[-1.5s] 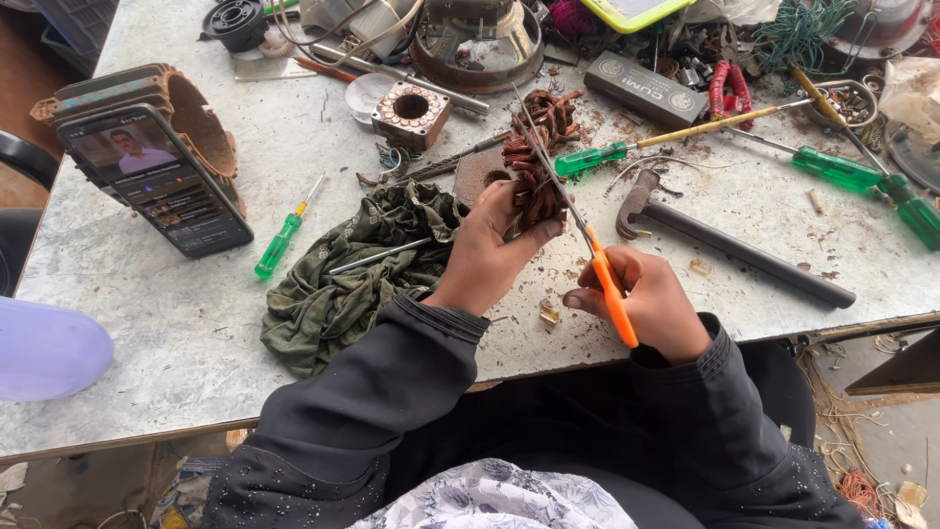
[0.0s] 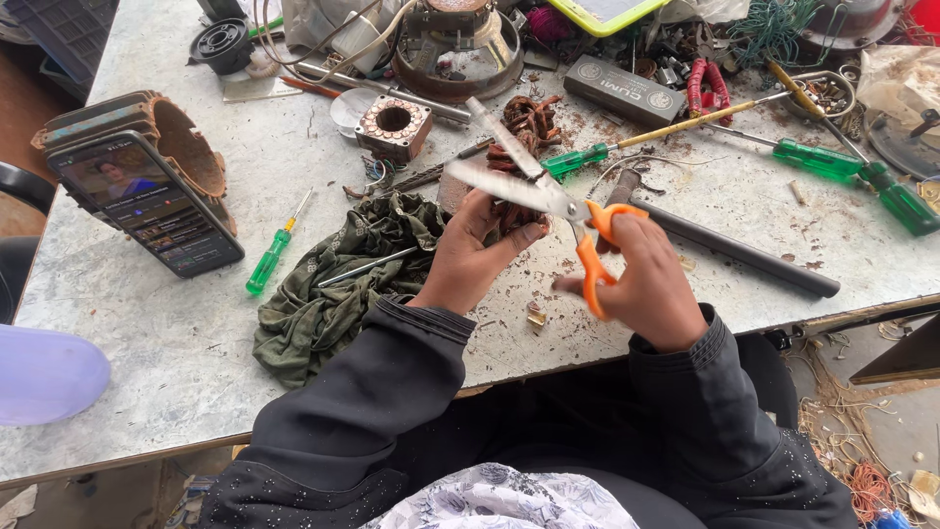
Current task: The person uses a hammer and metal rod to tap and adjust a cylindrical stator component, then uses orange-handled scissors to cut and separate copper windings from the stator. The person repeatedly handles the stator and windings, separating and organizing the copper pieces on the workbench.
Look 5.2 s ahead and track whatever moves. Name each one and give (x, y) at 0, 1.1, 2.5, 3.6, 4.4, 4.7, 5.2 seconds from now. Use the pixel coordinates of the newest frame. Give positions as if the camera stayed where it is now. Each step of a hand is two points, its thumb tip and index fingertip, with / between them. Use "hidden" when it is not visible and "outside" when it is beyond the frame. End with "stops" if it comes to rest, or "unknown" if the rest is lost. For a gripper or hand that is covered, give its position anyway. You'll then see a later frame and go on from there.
orange-handled scissors: (566, 210) (575, 225) (535, 276) (563, 272) (611, 212) (606, 209) (607, 201)
ring-shaped copper winding: (514, 203) (522, 177) (433, 129) (520, 194) (517, 193) (547, 223) (551, 254)
left hand: (537, 233)/(529, 197) (535, 228)/(532, 185) (455, 176)/(437, 142) (531, 234)/(532, 197) (531, 239)/(527, 201) (554, 266)/(557, 231) (550, 288)/(551, 229)
right hand: (554, 294)/(598, 238) (565, 299)/(567, 279) (559, 351)/(531, 321) (608, 356)/(547, 305) (618, 274)/(647, 235) (594, 270)/(609, 238) (572, 282)/(582, 258)

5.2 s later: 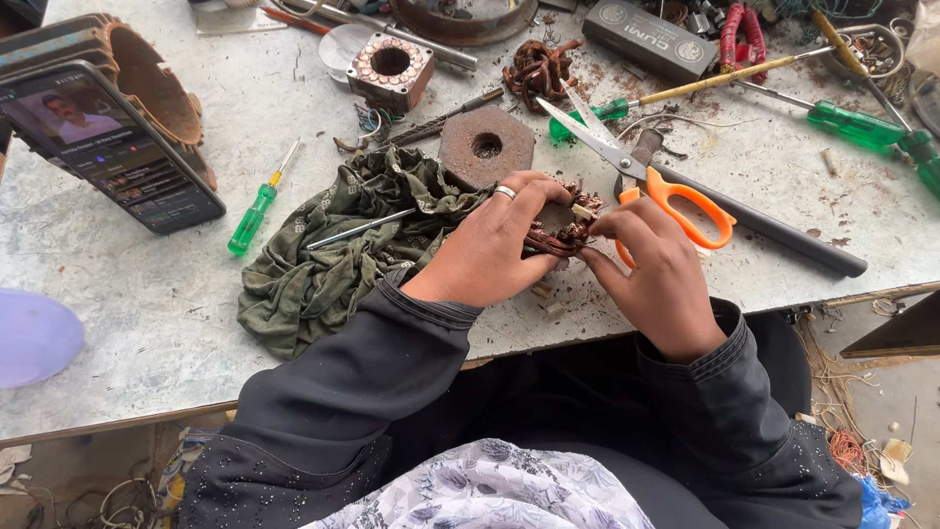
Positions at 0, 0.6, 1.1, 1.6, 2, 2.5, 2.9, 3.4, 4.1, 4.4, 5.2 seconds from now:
orange-handled scissors: (632, 168) (632, 168) (701, 151) (748, 126) stops
ring-shaped copper winding: (561, 220) (561, 216) (558, 219) (546, 229) (546, 229) (546, 229) (565, 227) (568, 217) (529, 187) (530, 192) (522, 206)
bunch of cut copper wire pieces: (539, 73) (539, 73) (539, 73) (539, 73) (539, 73) (539, 73) (539, 73) (536, 92) (528, 78) stops
claw hammer: (739, 213) (739, 213) (733, 174) (706, 145) stops
rusty hexagonal metal block: (486, 148) (486, 148) (486, 148) (479, 155) (470, 146) (414, 140) stops
long green-handled screwdriver with yellow shaft: (646, 100) (646, 100) (646, 100) (646, 100) (608, 104) (656, 86) stops
left hand: (560, 260)/(565, 195) (555, 260)/(562, 238) (550, 261)/(560, 240) (493, 202)/(477, 152) (476, 188)/(456, 147) (523, 205)/(523, 153) (542, 243)/(541, 225) (543, 246)/(545, 225) (499, 159)/(492, 152) (510, 177)/(510, 155) (498, 157)/(509, 157)
right hand: (584, 254)/(597, 228) (599, 254)/(633, 176) (699, 212)/(700, 164) (580, 144)/(566, 107) (590, 121)/(579, 104) (557, 126)/(519, 116) (552, 99)/(543, 64) (538, 113)/(524, 77) (535, 202)/(513, 139) (534, 193)/(522, 158) (535, 178)/(513, 120)

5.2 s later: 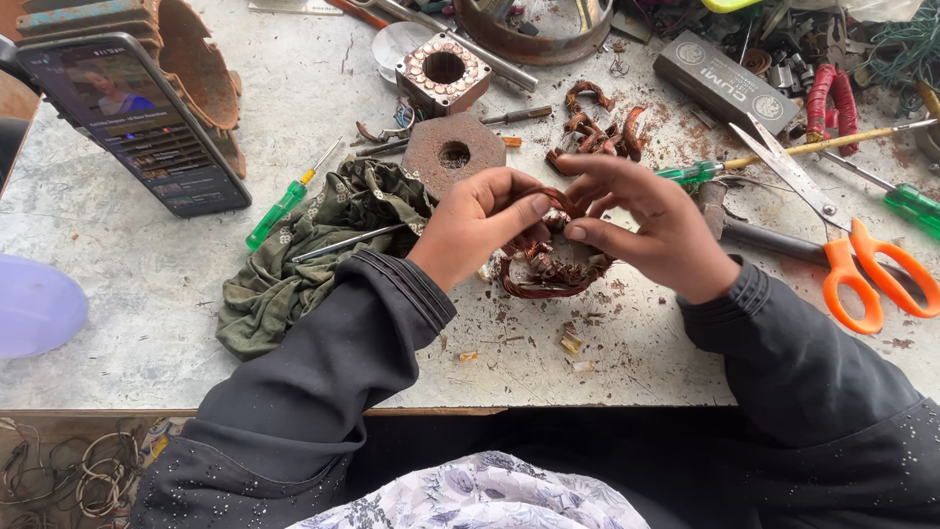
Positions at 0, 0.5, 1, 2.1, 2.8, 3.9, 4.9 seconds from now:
ring-shaped copper winding: (555, 259) (555, 259) (555, 259) (565, 249) (563, 247) (541, 237) (536, 252)
left hand: (540, 200)/(552, 198) (548, 217)/(564, 183) (552, 225)/(565, 202) (549, 291)/(555, 245) (551, 286)/(545, 251) (552, 275)/(547, 248) (559, 235)/(565, 225)
right hand: (576, 232)/(564, 166) (591, 217)/(579, 175) (582, 221)/(585, 196) (586, 241)/(565, 214) (599, 234)/(595, 223) (626, 253)/(570, 218) (572, 242)/(569, 214)

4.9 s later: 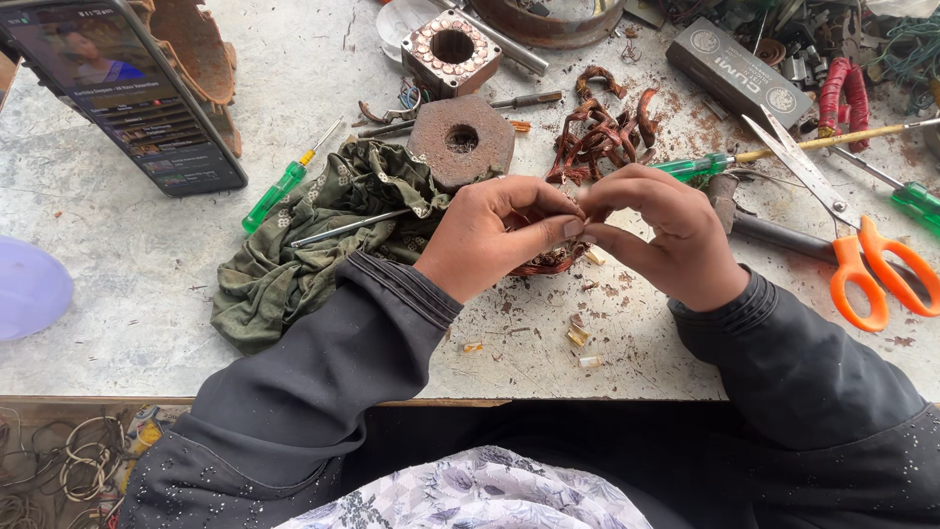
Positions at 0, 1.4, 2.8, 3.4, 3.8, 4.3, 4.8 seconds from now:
ring-shaped copper winding: (548, 247) (554, 241) (561, 228) (549, 233) (538, 253) (537, 249) (534, 244)
curved copper wire strand: hidden hidden hidden (589, 231) (614, 199) (624, 187) (602, 179)
left hand: (573, 230)/(578, 219) (548, 289)/(563, 230) (562, 249)/(571, 206) (561, 238)/(561, 196) (568, 251)/(571, 215) (562, 254)/(567, 221) (567, 251)/(564, 210)
right hand: (586, 238)/(584, 208) (611, 210)/(607, 195) (597, 221)/(592, 176) (606, 229)/(607, 200) (631, 192)/(627, 170) (634, 182)/(625, 170) (607, 214)/(623, 133)

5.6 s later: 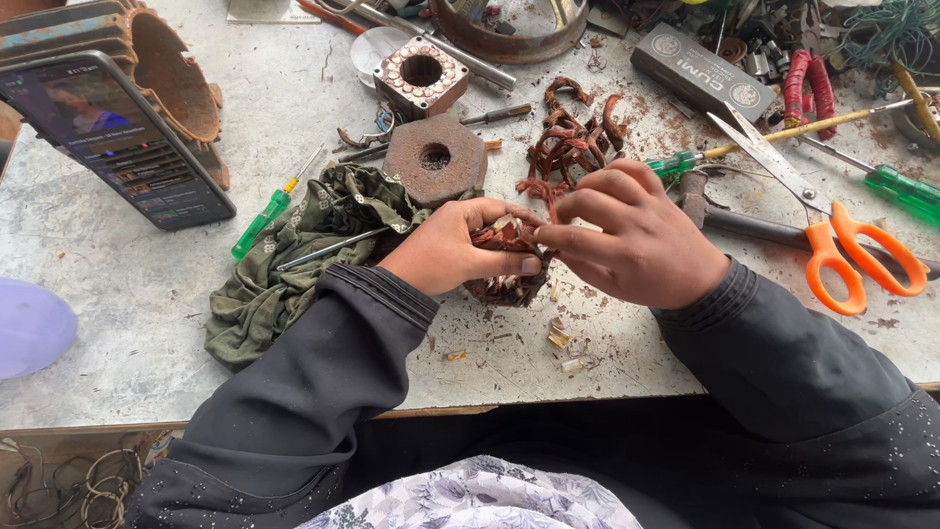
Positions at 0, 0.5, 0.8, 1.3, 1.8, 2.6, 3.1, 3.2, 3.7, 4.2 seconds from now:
ring-shaped copper winding: (507, 260) (505, 260) (504, 261) (510, 254) (510, 229) (495, 223) (519, 223) (518, 225) (534, 208) (534, 211)
left hand: (534, 269)/(541, 231) (533, 268)/(545, 222) (533, 268)/(542, 216) (534, 273)/(549, 219) (529, 247)/(539, 185) (506, 234)/(513, 176) (531, 264)/(537, 164) (539, 267)/(533, 161) (517, 213)/(517, 190) (488, 174)/(501, 160)
right hand: (553, 254)/(532, 232) (596, 191)/(582, 182) (681, 111)/(672, 96) (583, 196)/(550, 167) (543, 257)/(537, 219) (734, 114)/(694, 106) (552, 267)/(538, 176) (549, 259)/(536, 175) (560, 228)/(560, 184) (578, 211)/(581, 182)

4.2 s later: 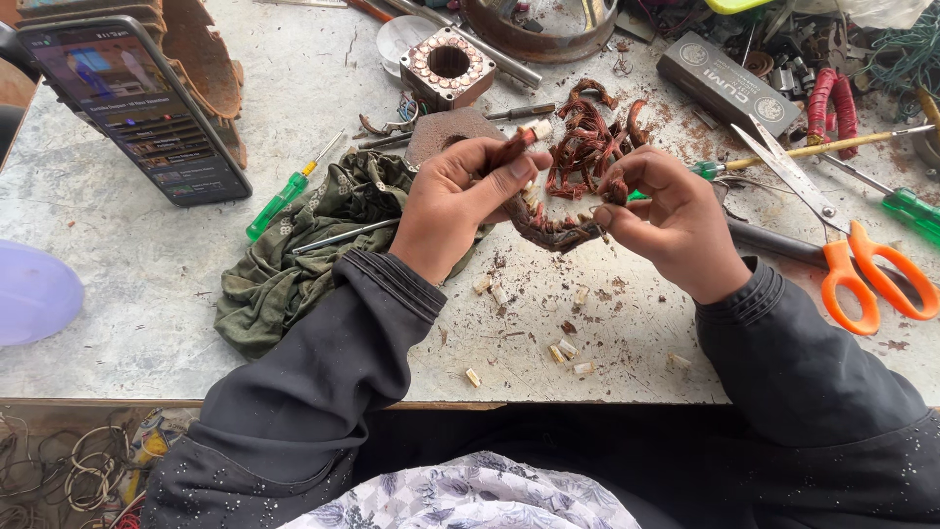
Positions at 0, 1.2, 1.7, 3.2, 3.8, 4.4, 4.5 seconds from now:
orange-handled scissors: (831, 216) (831, 216) (831, 216) (836, 217) (854, 226) (671, 305) (664, 304)
ring-shaped copper winding: (558, 213) (587, 195) (546, 206) (520, 183) (548, 169) (548, 166) (541, 164)
left hand: (517, 172)/(530, 160) (555, 229)/(557, 189) (540, 230)/(533, 178) (488, 160)/(514, 163) (523, 199)/(541, 177) (516, 198)/(540, 168) (511, 200)/(538, 165)
right hand: (603, 217)/(608, 187) (610, 195)/(624, 163) (601, 225)/(603, 196) (856, 227)/(877, 240) (852, 298)/(903, 276) (643, 370)/(701, 327) (633, 373)/(695, 327)

